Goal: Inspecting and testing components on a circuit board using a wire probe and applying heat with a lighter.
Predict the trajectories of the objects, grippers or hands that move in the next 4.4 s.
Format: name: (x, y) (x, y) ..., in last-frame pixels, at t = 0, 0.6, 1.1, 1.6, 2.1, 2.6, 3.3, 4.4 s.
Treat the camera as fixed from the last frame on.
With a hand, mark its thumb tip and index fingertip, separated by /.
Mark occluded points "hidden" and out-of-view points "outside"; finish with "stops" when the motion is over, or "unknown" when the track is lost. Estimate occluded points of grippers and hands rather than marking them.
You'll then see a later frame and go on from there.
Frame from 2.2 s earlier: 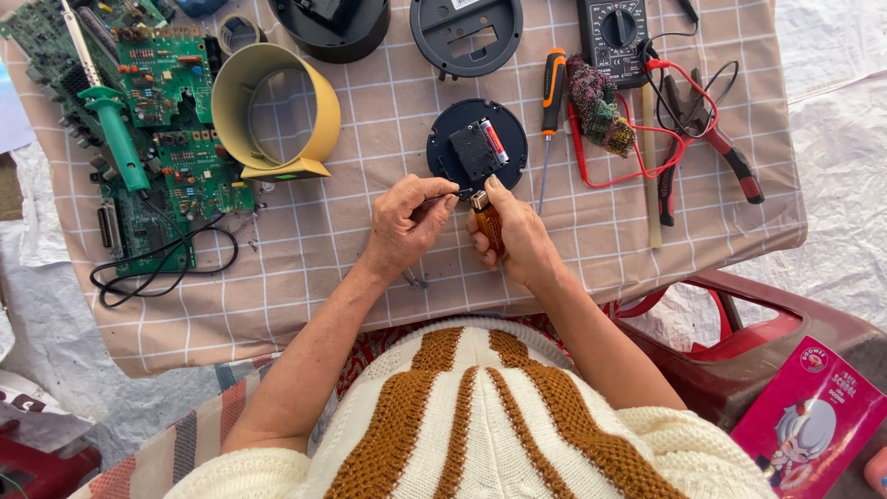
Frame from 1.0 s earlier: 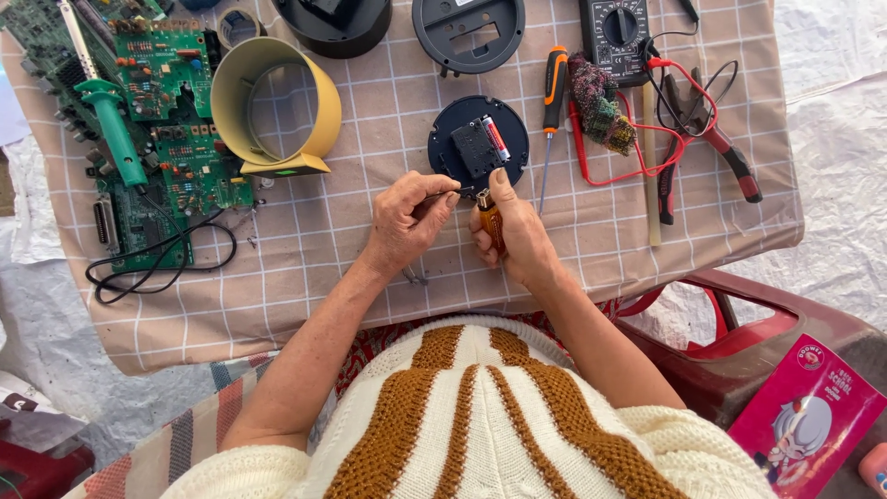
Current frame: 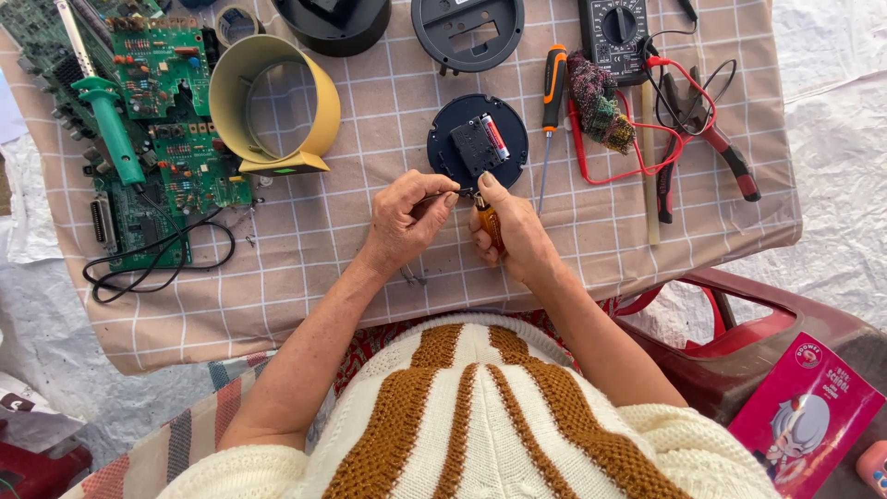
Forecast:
orange lighter: (489, 222) (490, 222) (491, 220) (492, 222) (549, 88) (536, 51) (529, 63) (529, 63)
right hand: (486, 171)/(470, 227) (489, 176)/(473, 227) (493, 171)/(473, 226) (497, 172)/(470, 224) (545, 100)/(534, 98) (524, 53)/(537, 51) (470, 185)/(478, 162) (529, 165)/(520, 171)

